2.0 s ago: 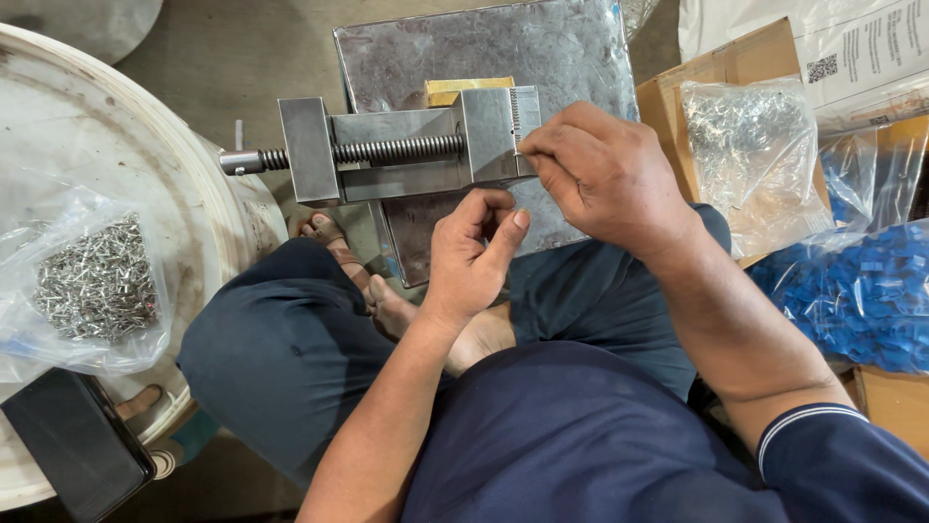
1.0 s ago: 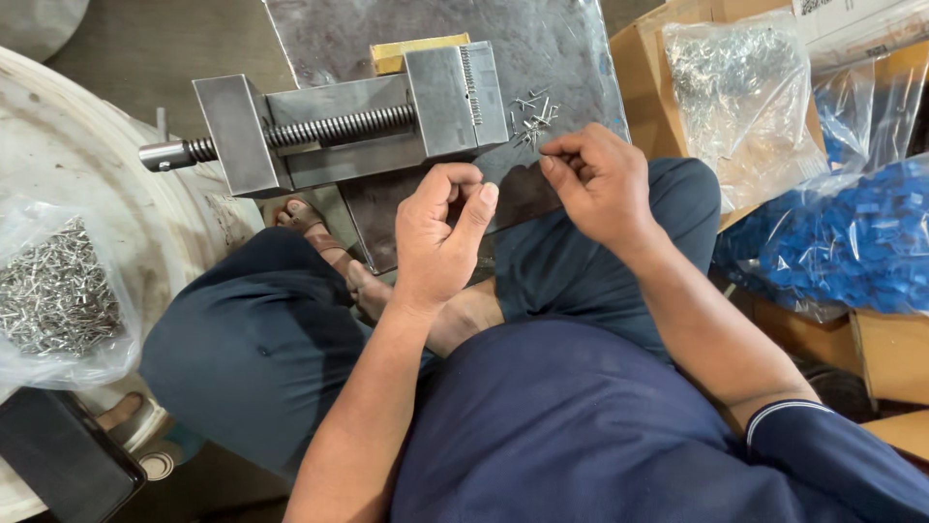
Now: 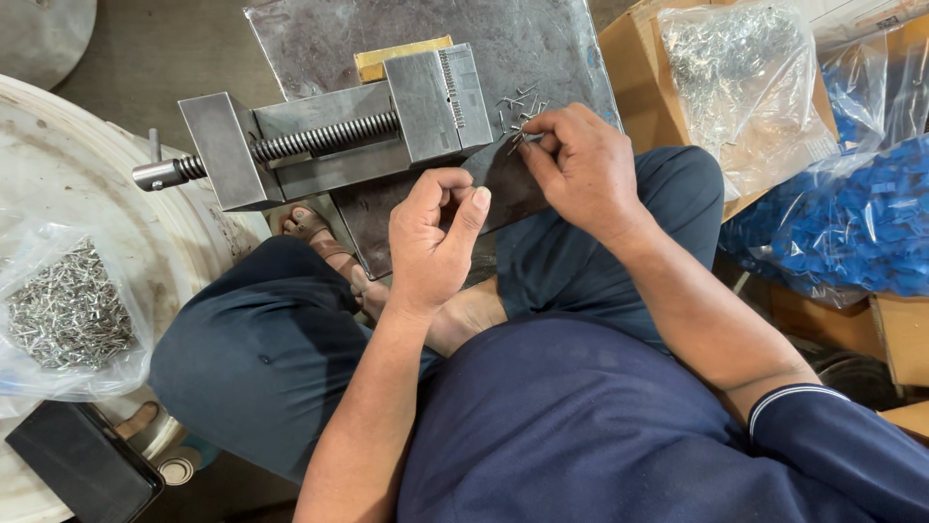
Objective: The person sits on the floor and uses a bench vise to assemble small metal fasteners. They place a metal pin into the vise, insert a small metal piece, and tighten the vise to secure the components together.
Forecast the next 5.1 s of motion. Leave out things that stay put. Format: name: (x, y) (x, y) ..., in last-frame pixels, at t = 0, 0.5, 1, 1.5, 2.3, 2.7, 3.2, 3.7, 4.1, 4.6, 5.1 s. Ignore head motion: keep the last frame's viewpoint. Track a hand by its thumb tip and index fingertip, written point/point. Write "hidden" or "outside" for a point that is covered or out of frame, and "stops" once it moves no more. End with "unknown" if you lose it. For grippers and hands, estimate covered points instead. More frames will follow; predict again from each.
small silver metal pin: hidden hidden (517, 138) (514, 131) (497, 182) (480, 128) (473, 123) hidden hidden hidden hidden
small silver metal pin: hidden hidden hidden hidden hidden hidden hidden hidden (521, 147) (528, 144) (497, 190)
left hand: (484, 192)/(474, 189) (490, 194)/(479, 186) (492, 195)/(481, 187) (493, 193)/(483, 185) (488, 190)/(489, 193) (487, 184)/(483, 178) (497, 187)/(485, 175) (491, 190)/(481, 177) (491, 195)/(479, 183) (497, 194)/(484, 179) (495, 197)/(491, 211)
right hand: (526, 146)/(531, 129) (538, 138)/(541, 130) (512, 152)/(530, 128) (519, 139)/(530, 132) (511, 184)/(507, 172) (498, 129)/(504, 119) (481, 125)/(487, 115) (544, 131)/(545, 117) (534, 155)/(541, 142) (531, 155)/(544, 150) (510, 190)/(512, 170)

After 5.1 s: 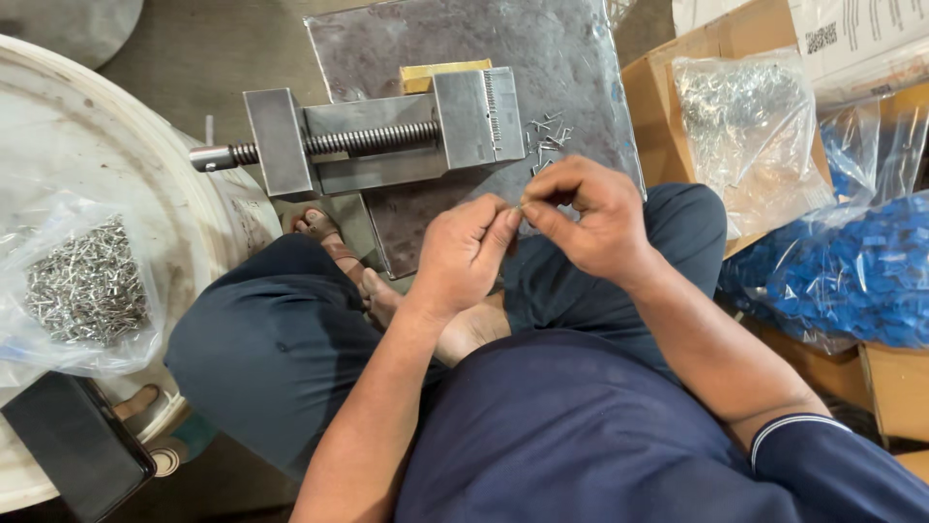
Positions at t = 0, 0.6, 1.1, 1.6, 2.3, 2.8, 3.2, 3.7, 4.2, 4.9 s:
small silver metal pin: (518, 206) (493, 187) (492, 188) (526, 196) (501, 220) (496, 148) (494, 146) hidden hidden hidden
small silver metal pin: hidden hidden hidden hidden hidden hidden hidden hidden (518, 174) (510, 197)
left hand: (516, 213)/(510, 226) (460, 193)/(471, 220) (437, 190)/(453, 210) (510, 216)/(507, 198) (500, 229)/(493, 237) (502, 219)/(498, 187) (511, 219)/(504, 189) (500, 220)/(493, 196) (498, 220)/(489, 198) (508, 212)/(505, 204)
right hand: (530, 208)/(534, 189) (549, 177)/(549, 167) (488, 191)/(494, 183) (546, 181)/(537, 191) (512, 219)/(512, 212) (508, 145)/(513, 138) (506, 147)/(511, 140) (545, 176)/(544, 161) (522, 182)/(527, 168) (521, 189)/(524, 178)

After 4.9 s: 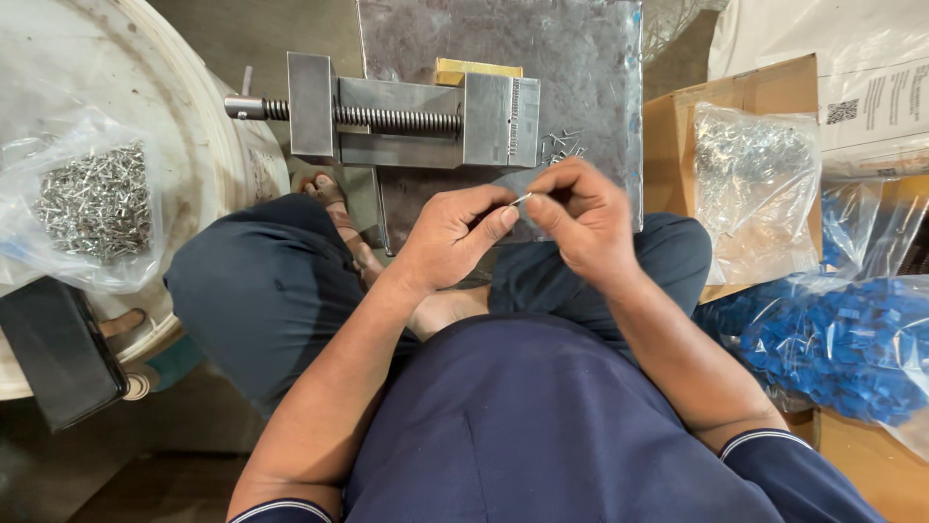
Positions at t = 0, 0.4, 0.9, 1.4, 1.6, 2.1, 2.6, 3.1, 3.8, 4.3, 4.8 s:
small silver metal pin: (520, 200) (520, 145) (520, 138) hidden hidden hidden hidden hidden hidden hidden hidden
small silver metal pin: hidden hidden hidden hidden (554, 171) (538, 190) (519, 211) (519, 158) hidden hidden hidden
small silver metal pin: hidden hidden hidden hidden hidden hidden hidden hidden hidden (540, 168) (524, 218)
left hand: (515, 214)/(514, 206) (521, 218)/(514, 200) (523, 221)/(515, 200) (508, 224)/(506, 209) (507, 222)/(500, 210) (514, 225)/(509, 206) (514, 217)/(521, 215) (521, 220)/(516, 185) (520, 227)/(512, 183) (518, 231)/(511, 207) (518, 222)/(516, 203)
right hand: (532, 195)/(537, 185) (529, 146)/(539, 138) (532, 148)/(533, 135) (578, 180)/(582, 169) (556, 180)/(569, 174) (547, 183)/(563, 181) (526, 214)/(528, 206) (528, 160)/(535, 154) (569, 146)/(572, 131) (548, 176)/(551, 158) (541, 213)/(537, 217)

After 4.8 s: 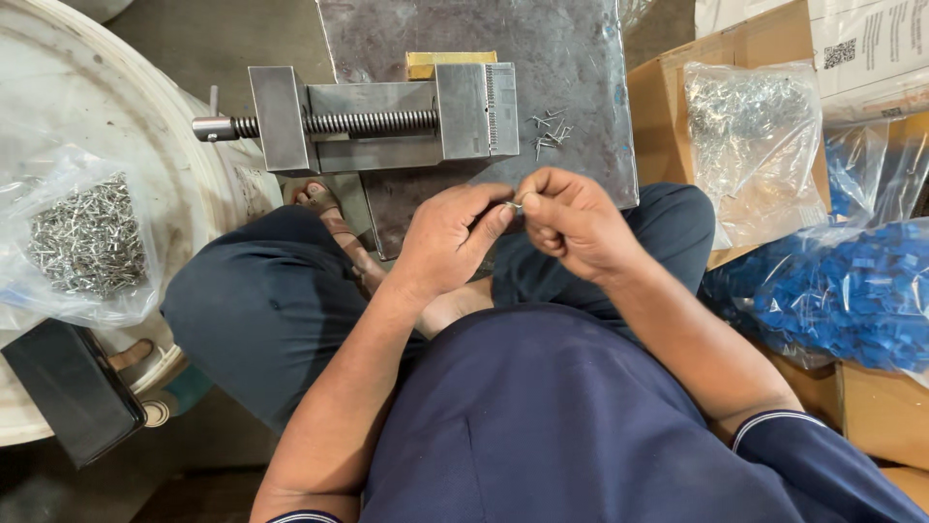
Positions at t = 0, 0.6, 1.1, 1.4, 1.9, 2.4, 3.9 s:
small silver metal pin: (514, 205) (509, 149) (500, 142) hidden hidden hidden hidden
small silver metal pin: hidden hidden hidden hidden (538, 151) (533, 162) (508, 157)
left hand: (508, 210)/(505, 191) (507, 205)/(501, 184) (513, 209)/(504, 182) (512, 209)/(501, 168) (507, 216)/(500, 192) stops
right hand: (532, 198)/(528, 202) (525, 149)/(528, 140) (513, 143)/(515, 135) (534, 132)/(533, 114) (561, 165)/(567, 150) (537, 176)/(548, 150) (513, 162)/(520, 153)

